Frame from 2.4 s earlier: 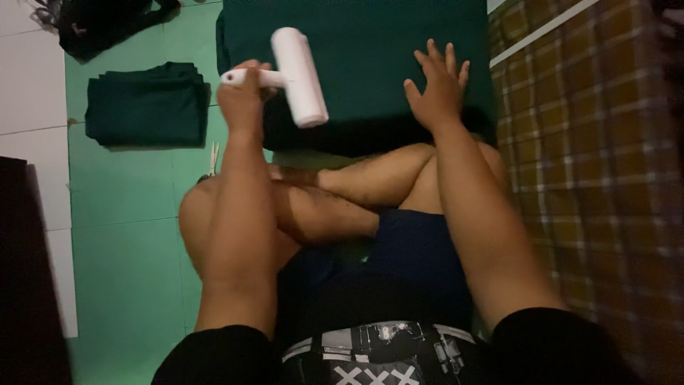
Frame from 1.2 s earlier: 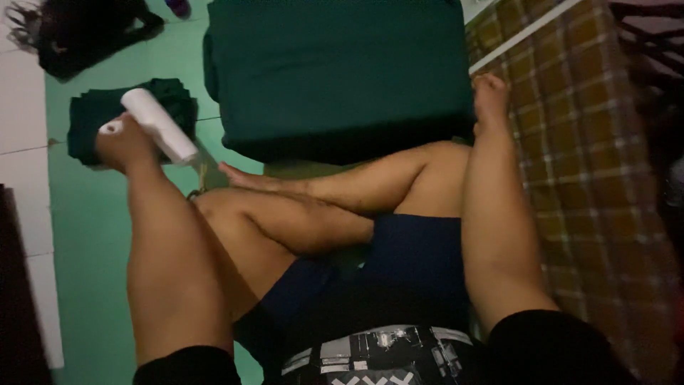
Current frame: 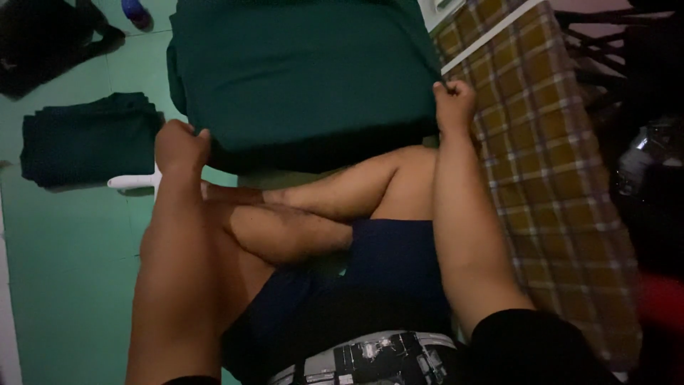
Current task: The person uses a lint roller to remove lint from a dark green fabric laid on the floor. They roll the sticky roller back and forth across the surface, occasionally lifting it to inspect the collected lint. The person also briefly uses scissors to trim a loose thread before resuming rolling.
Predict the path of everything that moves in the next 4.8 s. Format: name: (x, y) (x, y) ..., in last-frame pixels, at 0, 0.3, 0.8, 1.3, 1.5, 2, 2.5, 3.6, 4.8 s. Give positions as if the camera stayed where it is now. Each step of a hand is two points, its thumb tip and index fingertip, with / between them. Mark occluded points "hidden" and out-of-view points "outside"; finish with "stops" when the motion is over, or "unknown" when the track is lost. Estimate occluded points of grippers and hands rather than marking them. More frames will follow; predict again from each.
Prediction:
white lint roller: (141, 182) (141, 182) (141, 182) (141, 182) (141, 182) (141, 182) (141, 182) (141, 182) (241, 33)
large dark green fabric: (305, 73) (312, 66) (305, 58) (307, 57) (308, 59) (307, 55) stops
left hand: (210, 135)/(192, 136) (189, 111)/(194, 119) (164, 81)/(175, 85) (166, 49)/(172, 53) (174, 51)/(180, 55) (190, 72)/(176, 77) (176, 81)/(182, 80) (161, 137)/(151, 132) (202, 34)/(202, 34)
right hand: (437, 84)/(442, 88) (449, 69)/(450, 72) (440, 61)/(440, 61) (431, 42)/(436, 56) (431, 47)/(434, 62) (428, 44)/(431, 51) (425, 58)/(427, 55) (378, 47)/(397, 18) (421, 7)/(416, 7)

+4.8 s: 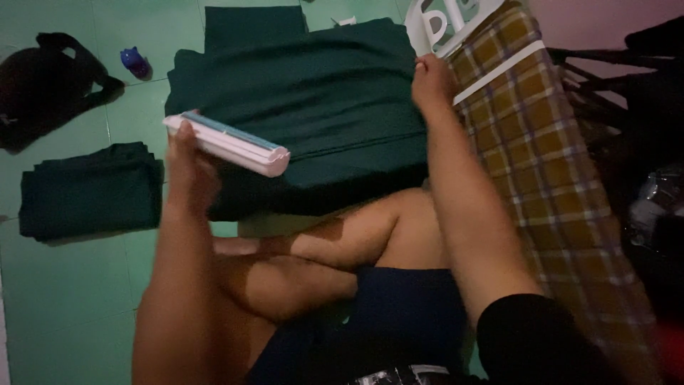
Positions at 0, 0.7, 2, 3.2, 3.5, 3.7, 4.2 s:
white lint roller: (229, 144) (227, 133) (213, 137) (300, 116) (354, 112) (422, 92) (342, 110)
left hand: (190, 122)/(192, 111) (179, 116)/(200, 116) (171, 123)/(204, 115) (268, 126)/(251, 98) (260, 138)/(232, 107) (258, 136)/(230, 106) (248, 132)/(231, 105)
right hand: (420, 63)/(414, 61) (421, 56)/(425, 52) (421, 89)/(425, 73) (338, 96)/(331, 103) (388, 85)/(386, 87) (465, 67)/(476, 70) (369, 84)/(368, 95)

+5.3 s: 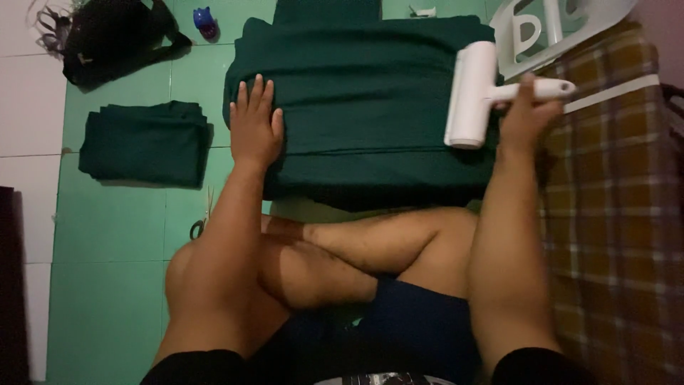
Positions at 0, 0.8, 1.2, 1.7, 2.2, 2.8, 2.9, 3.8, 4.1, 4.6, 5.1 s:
white lint roller: (479, 95) (506, 98) (451, 107) (447, 93) (494, 96) (491, 94) (456, 97) (454, 103) (467, 88) (478, 99) (465, 109)
right hand: (529, 76)/(536, 81) (564, 88)/(564, 95) (495, 83)/(509, 86) (492, 75)/(505, 78) (556, 82)/(554, 97) (551, 80)/(551, 92) (511, 76)/(517, 84) (501, 80)/(507, 91) (525, 79)/(526, 88) (531, 85)/(532, 90) (504, 84)/(515, 86)

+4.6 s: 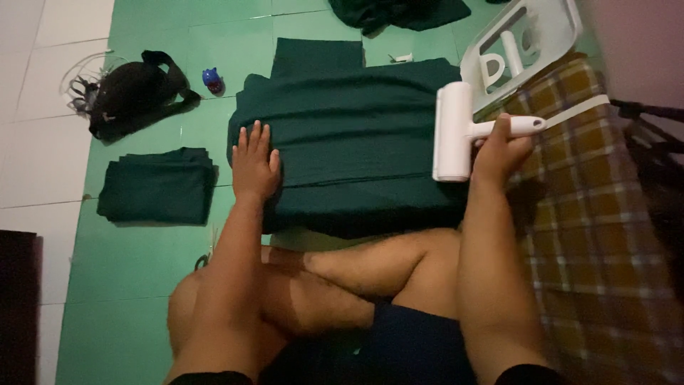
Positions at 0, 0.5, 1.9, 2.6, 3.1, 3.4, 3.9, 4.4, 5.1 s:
white lint roller: (461, 132) (450, 141) (365, 137) (422, 130) (460, 138) (416, 131) (475, 132) (450, 133) (383, 145)
right hand: (506, 117)/(508, 121) (483, 117)/(494, 119) (390, 125)/(394, 126) (453, 118)/(460, 120) (493, 119)/(504, 119) (455, 115)/(472, 117) (515, 121)/(514, 130) (487, 113)/(495, 117) (408, 128)/(416, 133)

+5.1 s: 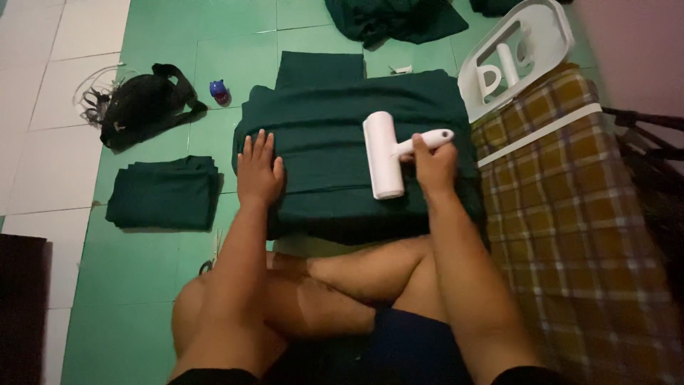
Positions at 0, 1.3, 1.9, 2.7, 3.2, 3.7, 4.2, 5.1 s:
white lint roller: (390, 154) (473, 138) (477, 135) (314, 105) (305, 148) (302, 141) (262, 148) (226, 155)
left hand: (280, 160)/(271, 135) (279, 157)/(270, 133) (278, 158)/(269, 134) (331, 120)/(341, 143) (288, 161)/(285, 159) (279, 118)/(282, 118) (203, 123)/(217, 128) (163, 131)/(179, 137)
right hand: (414, 137)/(422, 142) (513, 126)/(522, 131) (511, 121)/(524, 130) (342, 146)/(346, 144) (378, 126)/(392, 108) (343, 132)/(341, 124) (342, 135)/(341, 129) (344, 137)/(345, 124)

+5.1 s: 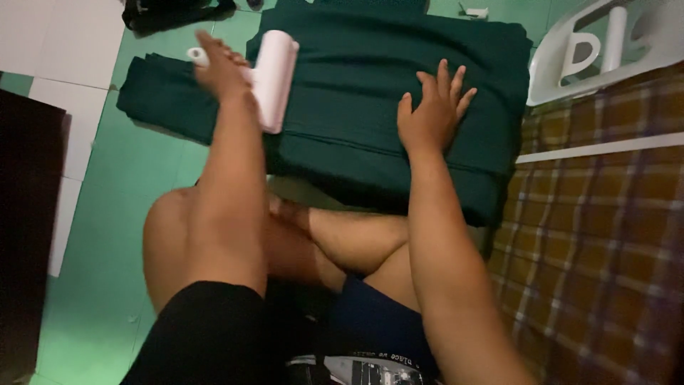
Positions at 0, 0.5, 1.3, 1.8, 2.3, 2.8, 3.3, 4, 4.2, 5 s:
white lint roller: (267, 80) (309, 97) (342, 78) (234, 64) (284, 63) (321, 74) (278, 58) (277, 63) (315, 84) (290, 78)
left hand: (201, 33)/(219, 45) (243, 51)/(262, 62) (274, 22)/(297, 40) (155, 24)/(184, 36) (228, 10)/(255, 36) (272, 21)/(291, 37) (205, 23)/(239, 35) (200, 30)/(241, 43) (255, 35)/(278, 55) (227, 33)/(257, 52)
right hand: (409, 94)/(416, 77) (407, 94)/(414, 76) (412, 96)/(419, 73) (407, 94)/(426, 63) (408, 92)/(429, 61) (405, 89)/(427, 58) (408, 91)/(429, 61) (407, 94)/(429, 61) (407, 91)/(427, 62) (403, 94)/(421, 63)

